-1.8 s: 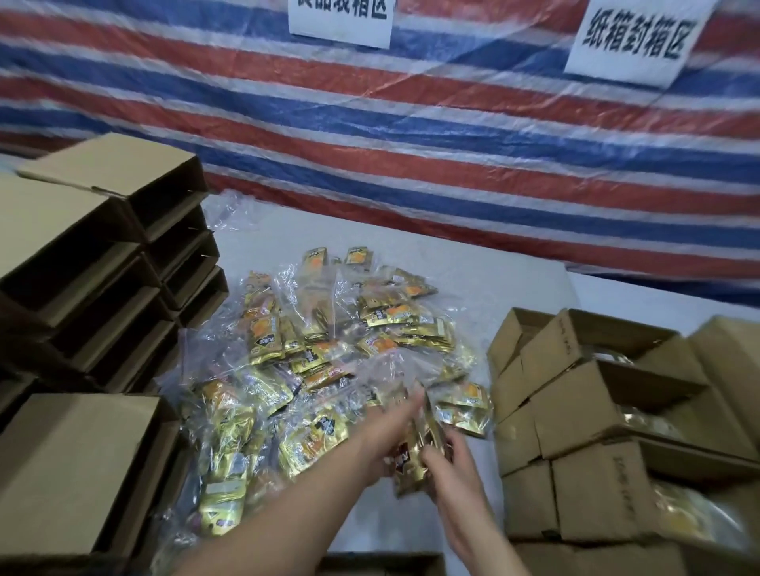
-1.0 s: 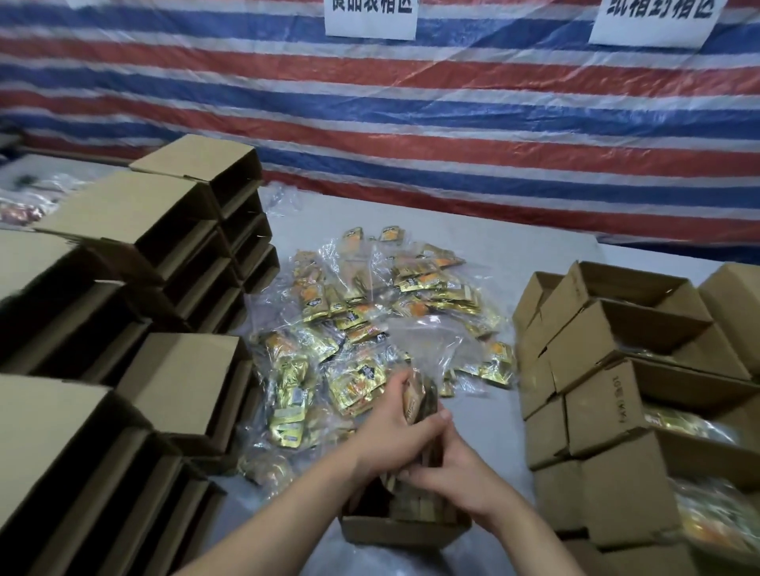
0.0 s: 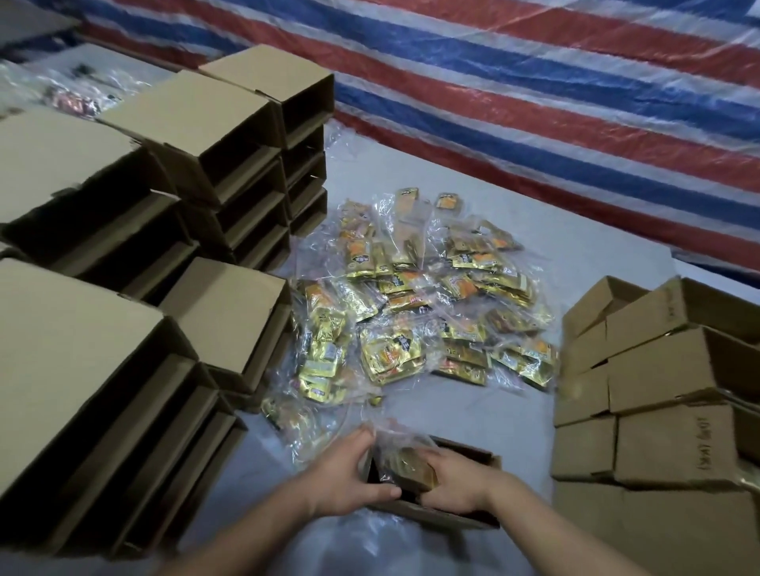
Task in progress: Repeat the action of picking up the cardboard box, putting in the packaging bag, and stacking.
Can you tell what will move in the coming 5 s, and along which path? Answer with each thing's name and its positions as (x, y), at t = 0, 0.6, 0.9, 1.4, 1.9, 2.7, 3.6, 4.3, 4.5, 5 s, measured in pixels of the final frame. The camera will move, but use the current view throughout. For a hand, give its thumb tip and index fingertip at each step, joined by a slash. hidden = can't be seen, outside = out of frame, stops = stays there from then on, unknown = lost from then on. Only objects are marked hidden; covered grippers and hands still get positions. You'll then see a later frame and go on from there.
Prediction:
open brown cardboard box: (433, 487) (434, 487) (428, 506) (434, 494) (425, 490) (425, 490) (425, 490) (420, 506) (415, 496) (436, 493)
clear bag of gold snack packets: (406, 467) (404, 486) (402, 491) (389, 473) (412, 489) (412, 489) (412, 489) (412, 489) hidden hidden
clear bag of gold snack packets: (392, 350) (392, 350) (392, 350) (392, 350) (392, 350) (400, 348) (533, 391) (458, 470) (426, 482) (406, 484)
left hand: (401, 491)/(396, 431) (396, 494)/(391, 419) (394, 500)/(395, 418) (401, 497)/(396, 416) (411, 417)/(402, 377) (397, 377)/(403, 349) (566, 368)/(537, 381) (404, 438)/(406, 440) (392, 429)/(395, 418) (397, 436)/(401, 434)
right hand: (418, 497)/(394, 453) (407, 508)/(396, 469) (403, 519)/(401, 483) (384, 494)/(378, 484) (465, 433)/(463, 427) (472, 445)/(474, 461) (572, 380)/(503, 345) (431, 492)/(444, 425) (435, 517)/(426, 448) (411, 506)/(410, 459)

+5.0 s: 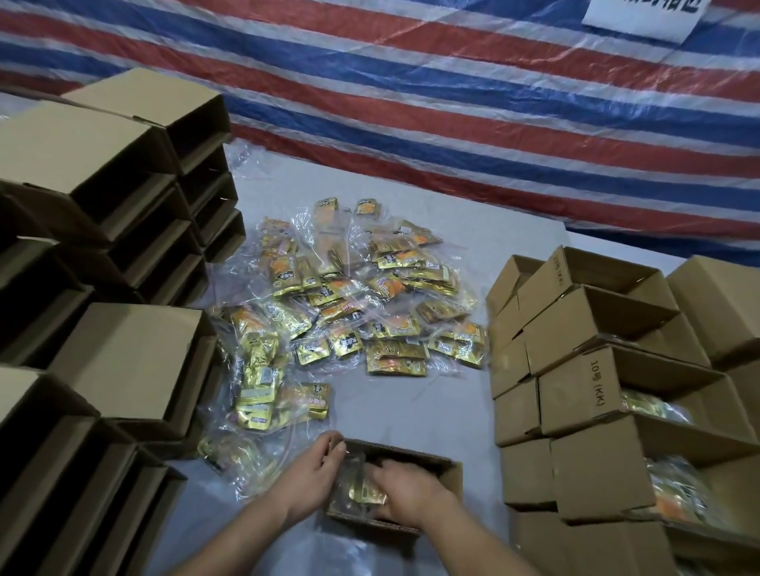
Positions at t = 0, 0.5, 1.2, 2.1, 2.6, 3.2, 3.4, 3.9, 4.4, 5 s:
open brown cardboard box: (392, 489) (392, 485) (393, 486) (391, 494) (441, 472) (465, 380) (468, 367) (467, 367) (468, 362) (478, 365)
clear bag of gold snack packets: (362, 489) (373, 480) (363, 478) (390, 494) (439, 472) (463, 378) (465, 365) (465, 364) (464, 358) (478, 356)
left hand: (344, 444)/(349, 441) (347, 440)/(350, 440) (348, 441)/(350, 434) (349, 443)/(353, 450) (393, 427)/(394, 431) (427, 350)/(425, 360) (431, 339)/(428, 345) (437, 337)/(425, 343) (436, 325)/(428, 334) (367, 277)/(369, 285)
right hand: (370, 509)/(363, 463) (375, 483)/(381, 505) (376, 474)/(382, 471) (446, 477)/(439, 483) (496, 460)/(486, 456) (502, 377)/(515, 352) (501, 360)/(508, 339) (501, 361)/(511, 339) (483, 359)/(503, 341) (420, 304)/(417, 302)

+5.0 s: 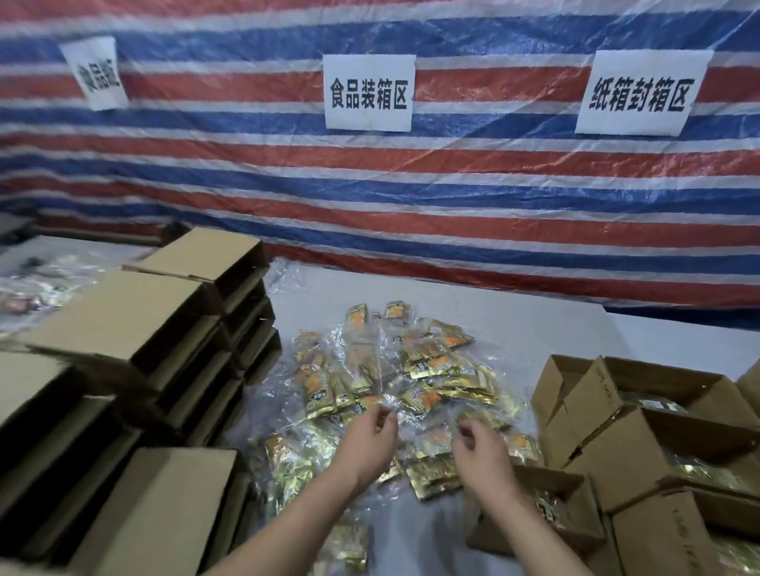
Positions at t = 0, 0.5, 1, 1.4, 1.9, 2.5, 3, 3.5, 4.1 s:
clear bag of gold snack packets: (432, 475) (432, 475) (432, 475) (432, 475) (432, 475) (432, 475) (432, 475) (449, 472) (432, 470)
left hand: (395, 410)/(398, 416) (327, 374)/(336, 379) outside outside (405, 521)/(396, 500) outside outside (446, 495)/(436, 470) (441, 489)/(431, 477)
right hand: (454, 433)/(451, 429) (366, 399)/(355, 410) outside outside/(19, 572) (487, 533)/(498, 543) outside outside (485, 543)/(493, 529) (499, 541)/(498, 539)

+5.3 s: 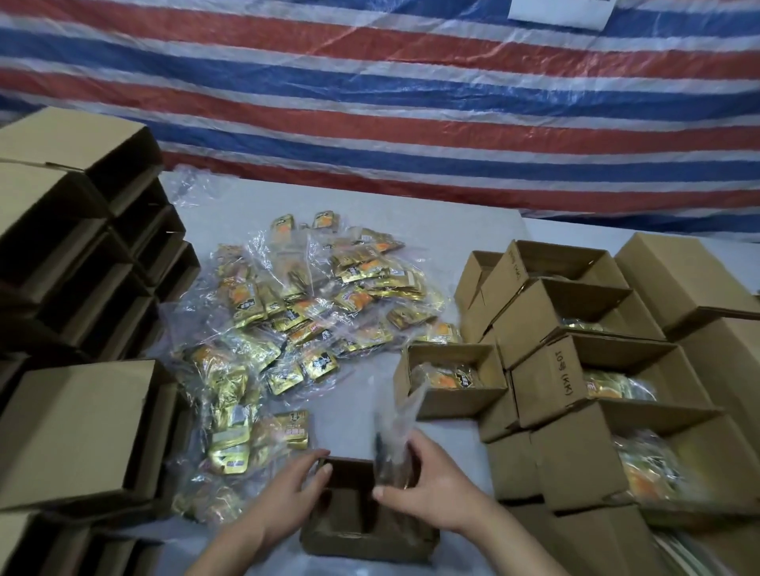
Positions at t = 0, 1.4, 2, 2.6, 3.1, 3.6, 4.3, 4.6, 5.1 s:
open brown cardboard box: (368, 511) (374, 517) (375, 500) (375, 500) (375, 500) (375, 500) (372, 532) (371, 518) (375, 515)
clear bag of gold snack packets: (395, 445) (366, 518) (364, 515) (364, 515) (364, 515) (364, 515) (364, 515) hidden hidden
clear bag of gold snack packets: (283, 430) (283, 430) (283, 430) (290, 432) (341, 372) (408, 366) (374, 491) (359, 512) (355, 517)
left hand: (330, 467)/(332, 452) (328, 477)/(339, 474) (326, 448)/(334, 440) (295, 441)/(297, 408) (353, 388)/(344, 356) (433, 340)/(415, 329) (338, 467)/(346, 476) stops
right hand: (373, 490)/(378, 445) (345, 524)/(346, 524) (382, 447)/(380, 450) (386, 456)/(390, 468) (368, 436)/(387, 405) (370, 386)/(374, 344) (377, 525)/(361, 498) (367, 538)/(370, 523) (369, 517)/(382, 514)

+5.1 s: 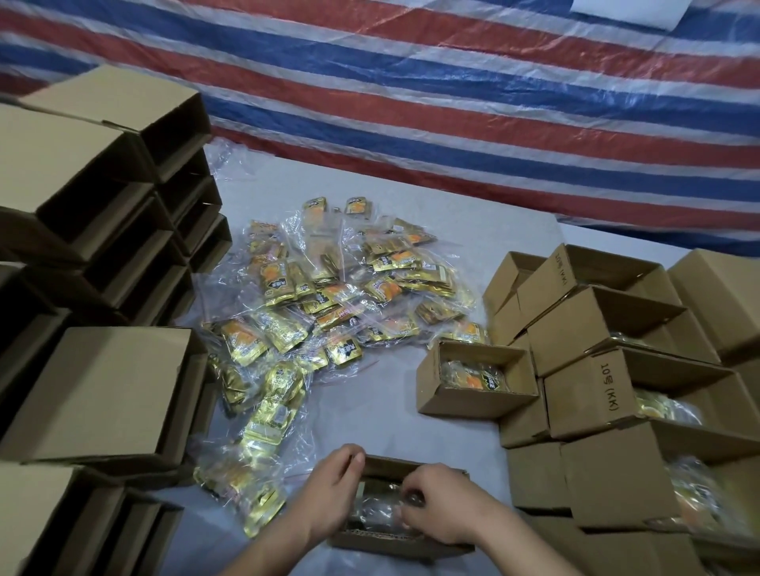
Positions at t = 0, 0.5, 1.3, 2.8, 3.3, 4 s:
open brown cardboard box: (401, 508) (402, 512) (405, 512) (488, 429) (491, 431) (482, 429)
clear bag of gold snack packets: (380, 507) (382, 508) (387, 506) (482, 423) stops
left hand: (361, 454)/(368, 466) (362, 457)/(368, 470) (362, 458)/(369, 470) (443, 382)/(438, 385) (428, 382)/(418, 386) (285, 295)/(286, 282)
right hand: (393, 509)/(405, 508) (394, 518)/(404, 530) (408, 498)/(419, 523) (514, 420)/(528, 402) (497, 412)/(506, 400) (352, 340)/(344, 340)

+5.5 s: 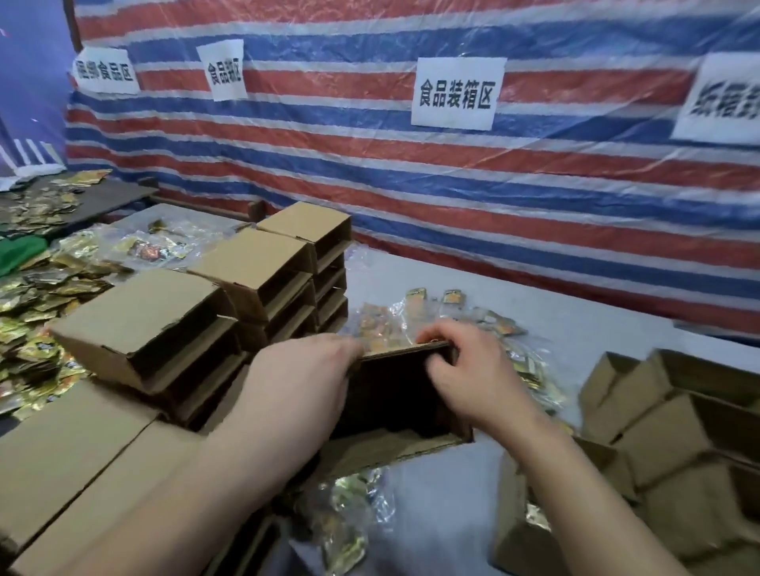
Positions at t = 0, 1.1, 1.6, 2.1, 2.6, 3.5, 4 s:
open brown cardboard box: (380, 410) outside outside outside outside outside outside
clear bag of gold snack packets: (366, 468) (366, 468) (369, 456) (376, 459) (432, 419) (549, 510) (458, 560)
left hand: (344, 354)/(357, 345) (445, 544)/(438, 549) (400, 465)/(371, 444) (388, 483)/(365, 451) (439, 444)/(430, 413) (474, 477)/(478, 454) (414, 559)/(422, 562)
right hand: (430, 358)/(413, 349) outside/(507, 563) (488, 555)/(492, 525) (479, 550)/(482, 552) (480, 533)/(490, 525) (534, 475)/(550, 462) outside/(446, 521)

